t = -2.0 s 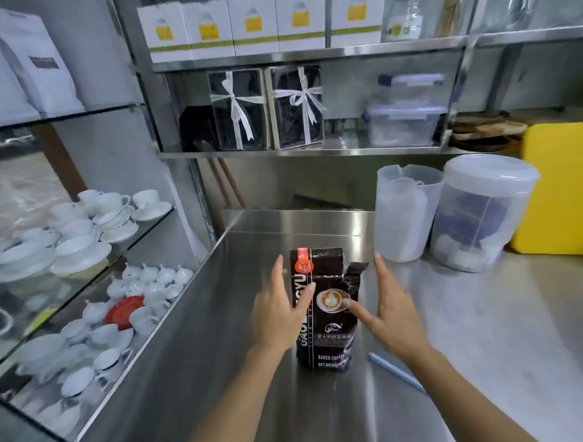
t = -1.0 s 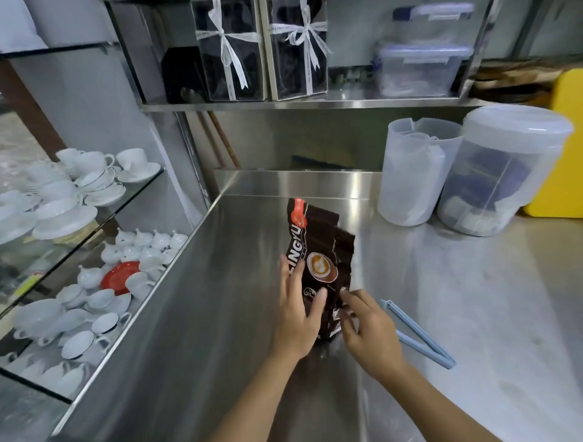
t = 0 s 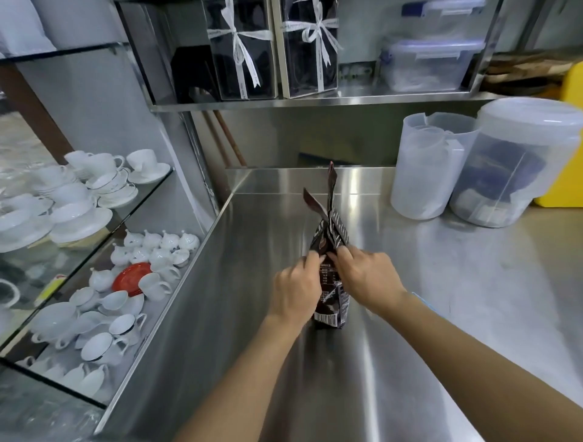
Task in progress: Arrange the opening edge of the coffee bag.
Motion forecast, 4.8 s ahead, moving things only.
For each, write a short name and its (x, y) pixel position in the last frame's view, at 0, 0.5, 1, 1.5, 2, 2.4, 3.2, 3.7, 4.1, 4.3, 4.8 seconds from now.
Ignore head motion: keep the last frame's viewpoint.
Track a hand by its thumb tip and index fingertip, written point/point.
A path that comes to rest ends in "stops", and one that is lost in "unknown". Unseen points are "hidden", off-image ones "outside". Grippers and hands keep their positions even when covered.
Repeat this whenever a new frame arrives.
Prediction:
dark brown coffee bag: (330, 260) (330, 265) (340, 266) (340, 270) (341, 281) (341, 279) (336, 288) (338, 290) (336, 286) stops
left hand: (319, 255)/(311, 269) (323, 279)/(318, 280) (313, 259)/(298, 237) (321, 253)/(320, 234) (318, 247)/(330, 241) (307, 241)/(333, 237) (323, 252)/(331, 241) (342, 241)/(345, 238) (340, 233)/(340, 236) (322, 233)/(321, 237) (349, 232)/(350, 232)
right hand: (333, 247)/(346, 262) (342, 275)/(347, 278) (374, 269)/(366, 266) (373, 256)/(359, 243) (388, 247)/(376, 243) (386, 244)/(370, 231) (362, 247)/(359, 234) (360, 244)/(359, 245) (362, 238)/(363, 243) (359, 234)/(359, 238) (351, 241)/(353, 228)

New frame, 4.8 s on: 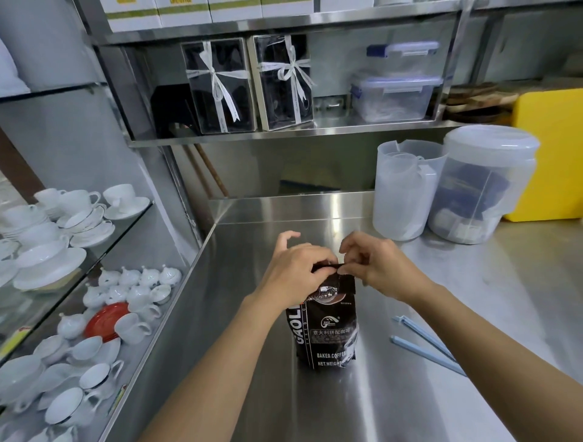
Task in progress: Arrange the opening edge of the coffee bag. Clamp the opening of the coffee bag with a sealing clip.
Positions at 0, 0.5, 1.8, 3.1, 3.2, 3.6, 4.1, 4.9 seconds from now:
dark brown coffee bag: (324, 317) (334, 317) (339, 318) (335, 317) (335, 316) (335, 315) (331, 312) (326, 312)
light blue sealing clip: (429, 348) (429, 348) (407, 271) (360, 274) (359, 274) (356, 270) (358, 265) (319, 269)
left hand: (336, 261)/(338, 262) (360, 262)/(363, 261) (355, 266)/(356, 263) (355, 262)/(353, 263) (354, 261)/(352, 263) (356, 261)/(353, 261) (354, 263)/(351, 251) (291, 276)/(286, 269)
right hand: (339, 270)/(339, 257) (355, 271)/(364, 259) (409, 293)/(403, 286) (351, 285)/(346, 266) (358, 286)/(345, 265) (348, 285)/(348, 259) (338, 283)/(343, 262) (341, 281)/(347, 261)

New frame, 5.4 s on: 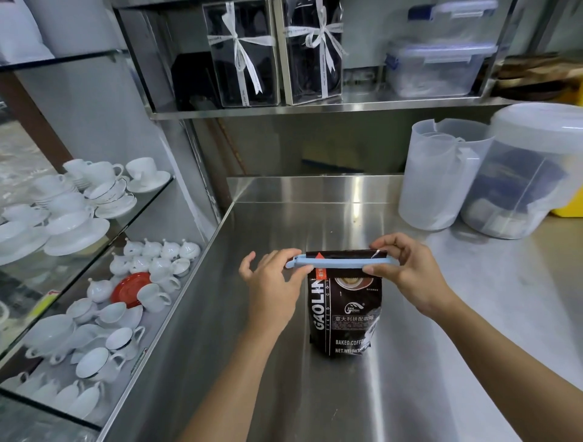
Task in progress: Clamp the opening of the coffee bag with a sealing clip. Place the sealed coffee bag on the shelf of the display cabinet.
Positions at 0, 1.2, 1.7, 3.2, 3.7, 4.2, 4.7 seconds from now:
dark brown coffee bag: (343, 304) (350, 317) (349, 316) outside hidden hidden hidden
light blue sealing clip: (343, 262) (354, 277) (349, 277) hidden hidden hidden hidden
left hand: (312, 262)/(304, 253) (343, 270)/(336, 264) (340, 277)/(310, 238) outside unknown
right hand: (362, 270)/(371, 248) (353, 284)/(360, 256) (355, 282)/(373, 244) outside unknown

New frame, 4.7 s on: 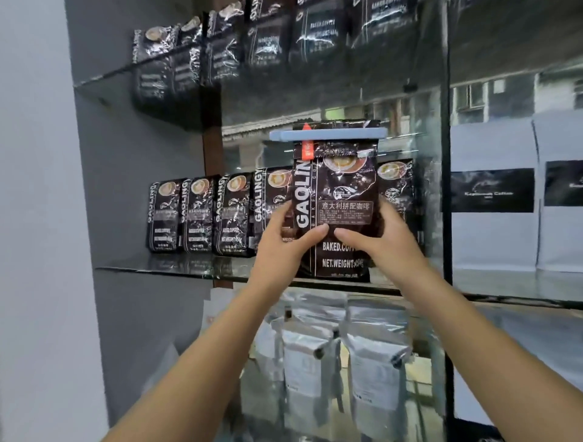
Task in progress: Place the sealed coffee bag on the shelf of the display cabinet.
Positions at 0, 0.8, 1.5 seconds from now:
dark brown coffee bag: (335, 200) (323, 213) (317, 211)
light blue sealing clip: (329, 134) (316, 170) (307, 169)
left hand: (329, 224)/(296, 195) (321, 222)/(305, 209) (303, 216)/(286, 204)
right hand: (333, 230)/(354, 192) (325, 227)/(334, 214) (319, 221)/(344, 209)

